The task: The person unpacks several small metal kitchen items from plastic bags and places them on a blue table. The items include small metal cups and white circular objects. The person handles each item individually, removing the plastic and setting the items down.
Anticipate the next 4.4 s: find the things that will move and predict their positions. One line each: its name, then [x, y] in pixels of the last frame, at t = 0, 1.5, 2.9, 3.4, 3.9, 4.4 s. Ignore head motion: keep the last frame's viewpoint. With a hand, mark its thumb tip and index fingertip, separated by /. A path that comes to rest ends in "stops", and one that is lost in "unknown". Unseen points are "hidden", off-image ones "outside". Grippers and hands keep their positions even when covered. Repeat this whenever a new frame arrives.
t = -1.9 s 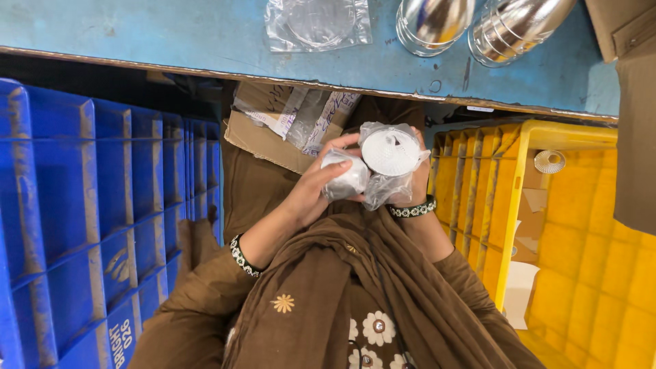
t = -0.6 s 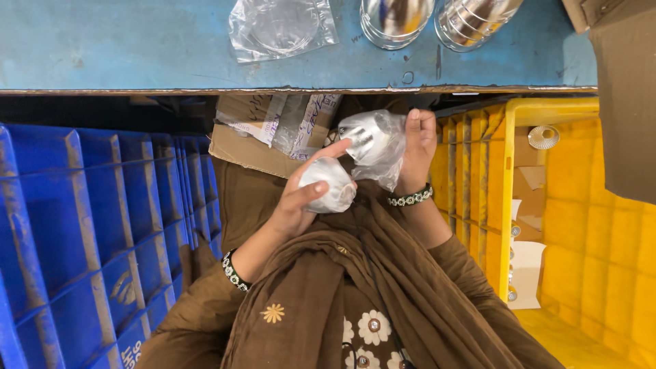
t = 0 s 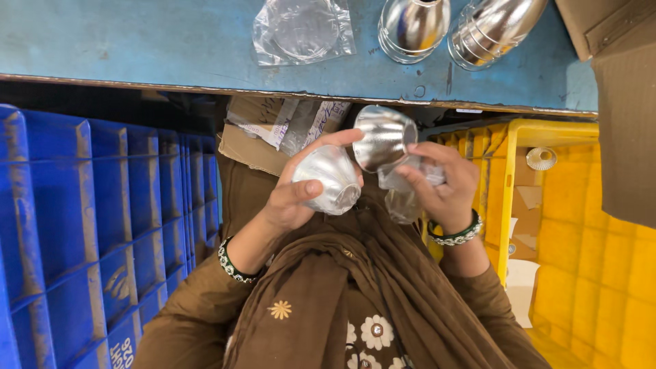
shiny metal cup: [383, 138] [516, 19] stops
shiny metal cup: [328, 180] [324, 157] [331, 158] [359, 156] [358, 156] [361, 162]
clear plastic bag: [408, 184] [385, 166] [351, 203] [366, 203] [370, 202] [372, 203]
clear plastic bag: [328, 182] [323, 159] [333, 160] [358, 150] [356, 155] [358, 160]
left hand: [315, 188]/[356, 136] [306, 139]/[324, 111] [330, 144]/[327, 112] [341, 160]/[357, 154] [330, 161]/[335, 159] [332, 173]/[340, 168]
right hand: [398, 168]/[420, 145] [409, 150]/[427, 157] [346, 177]/[350, 166] [375, 162]/[375, 159] [377, 168]/[384, 166] [383, 163]/[381, 160]

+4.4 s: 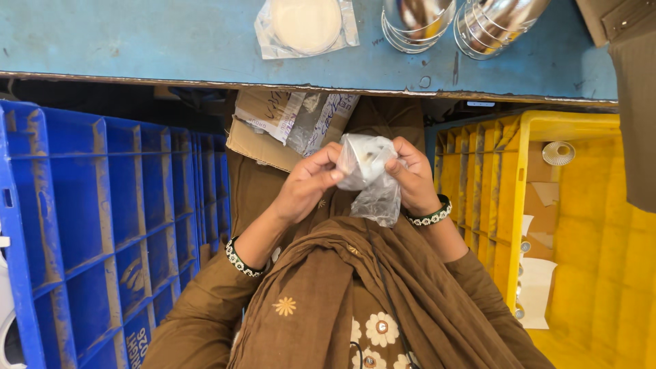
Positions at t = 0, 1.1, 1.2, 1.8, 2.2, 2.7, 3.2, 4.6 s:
shiny metal cup: [366, 162] [352, 191] [346, 200] [362, 165] [380, 130] [412, 124] [396, 119] [420, 98]
clear plastic bag: [377, 202] [391, 206] [398, 205] [396, 204] [392, 182] [406, 172] [385, 172] [400, 192]
clear plastic bag: [363, 160] [370, 175] [372, 176] [374, 150] [376, 127] [380, 116] [377, 118] [371, 162]
left hand: [337, 173]/[345, 168] [355, 165]/[360, 160] [350, 171]/[350, 153] [335, 136]/[344, 129] [344, 122]/[356, 112] [370, 132]/[375, 124] [355, 129]/[361, 124] [385, 147]/[401, 67]
right hand: [388, 163]/[385, 160] [386, 173]/[383, 174] [394, 173]/[390, 176] [399, 158]/[392, 157] [397, 136]/[384, 124] [413, 124]/[405, 125] [402, 129]/[398, 134] [418, 135]/[396, 127]

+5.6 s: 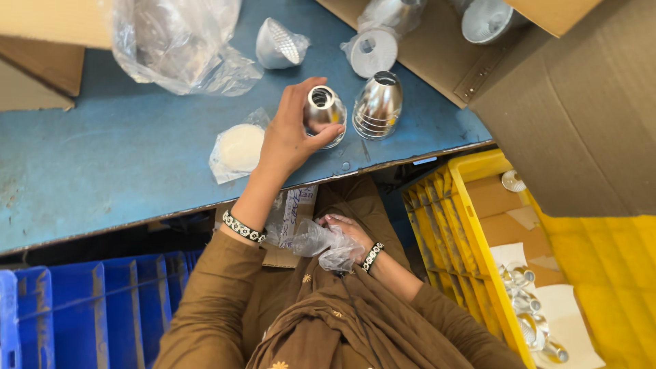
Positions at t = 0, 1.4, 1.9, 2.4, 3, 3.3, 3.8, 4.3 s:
shiny metal cup: [324, 109] [290, 139] stops
clear plastic bag: [338, 251] [275, 255] hidden hidden hidden hidden hidden hidden
clear plastic bag: [302, 236] [274, 253] hidden hidden hidden hidden hidden hidden
taped cardboard box: [279, 223] [279, 223] [198, 247] [259, 238] [256, 245] [251, 249] [256, 244] [259, 244]
left hand: [341, 131]/[321, 82] [266, 244]/[278, 237] [221, 206]/[216, 191] [289, 222]/[296, 201] [263, 234]/[268, 217] [278, 245]/[277, 231] [274, 216]/[280, 210] [266, 224]/[267, 212]
right hand: [329, 217]/[323, 222] [267, 264]/[260, 242] [254, 234]/[237, 225] [296, 243]/[291, 216] [295, 247]/[286, 221] [293, 247]/[286, 224] [293, 250]/[285, 221] [298, 251]/[288, 221]

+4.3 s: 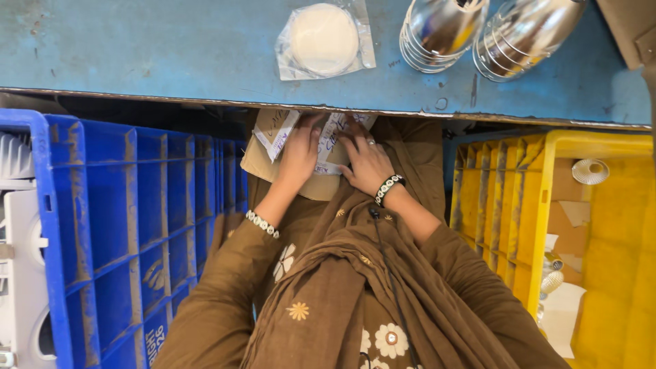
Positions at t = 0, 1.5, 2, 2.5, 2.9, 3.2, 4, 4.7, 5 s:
shiny metal cup: hidden hidden hidden hidden hidden hidden [362, 168] [340, 162] [336, 165]
clear plastic bag: hidden hidden hidden hidden hidden hidden [365, 164] [348, 170] [341, 170]
taped cardboard box: [304, 149] [287, 140] [291, 141] [295, 135] [280, 148] stops
left hand: [317, 130]/[320, 117] [339, 134]/[322, 102] [336, 135]/[317, 103] [325, 156]/[314, 131] [347, 180]/[348, 168] [340, 186]/[344, 176] [347, 159]/[359, 146] [320, 150]/[331, 146] [326, 154]/[332, 147]
right hand: [342, 170]/[341, 134] [343, 144]/[345, 136] [341, 147]/[343, 139] [455, 132]/[450, 137] outside outside [398, 157]/[396, 156] [371, 192]/[375, 188] [358, 197]/[364, 194]

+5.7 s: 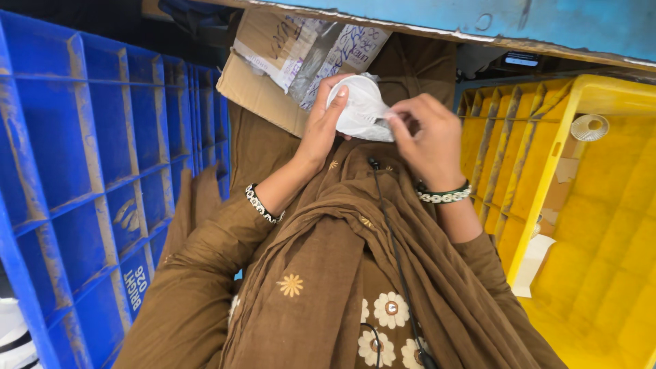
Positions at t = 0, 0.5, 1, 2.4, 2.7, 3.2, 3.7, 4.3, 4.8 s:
shiny metal cup: [355, 105] [353, 101] [377, 93] [404, 87] [381, 94] [423, 91] outside outside hidden
clear plastic bag: [364, 111] [362, 101] [374, 93] [339, 128] [356, 150] [369, 159] [352, 162] [363, 163] [358, 164]
left hand: [342, 90]/[352, 81] [335, 85]/[345, 82] [336, 81]/[362, 82] [338, 91]/[331, 65] [373, 110]/[370, 64] [391, 130]/[392, 62] [360, 109]/[369, 102] [375, 114]/[383, 109] [367, 118]/[373, 112]
right hand: [388, 114]/[395, 109] [384, 123]/[378, 117] [377, 128]/[379, 118] [416, 122]/[411, 109] [405, 118]/[411, 88] [403, 128]/[462, 67] outside outside unknown

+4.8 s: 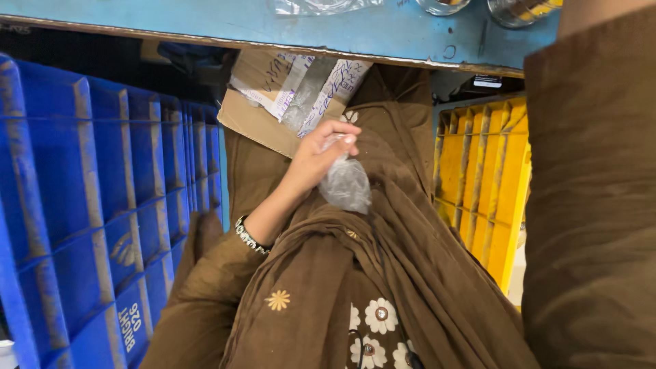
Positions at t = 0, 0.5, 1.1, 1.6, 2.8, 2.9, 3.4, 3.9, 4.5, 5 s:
shiny metal cup: hidden [424, 16] [380, 137] [350, 138] [356, 127] [366, 123] [355, 132] [354, 129] [365, 130] outside
clear plastic bag: [345, 182] [324, 166] [349, 175] [335, 175] [333, 168] [336, 172] [330, 163] [302, 136] [316, 184] [291, 151]
clear plastic bag: hidden [409, 21] [375, 135] [342, 133] [345, 121] [358, 119] [339, 129] [307, 124] [321, 174] [289, 143]
left hand: [350, 140]/[356, 133] [307, 116]/[305, 123] [357, 128]/[355, 122] [322, 113]/[323, 106] [332, 113]/[329, 84] [349, 127]/[345, 97] [323, 90]/[326, 96] [274, 72]/[286, 80] [338, 123]/[350, 120] [270, 91]/[279, 94]

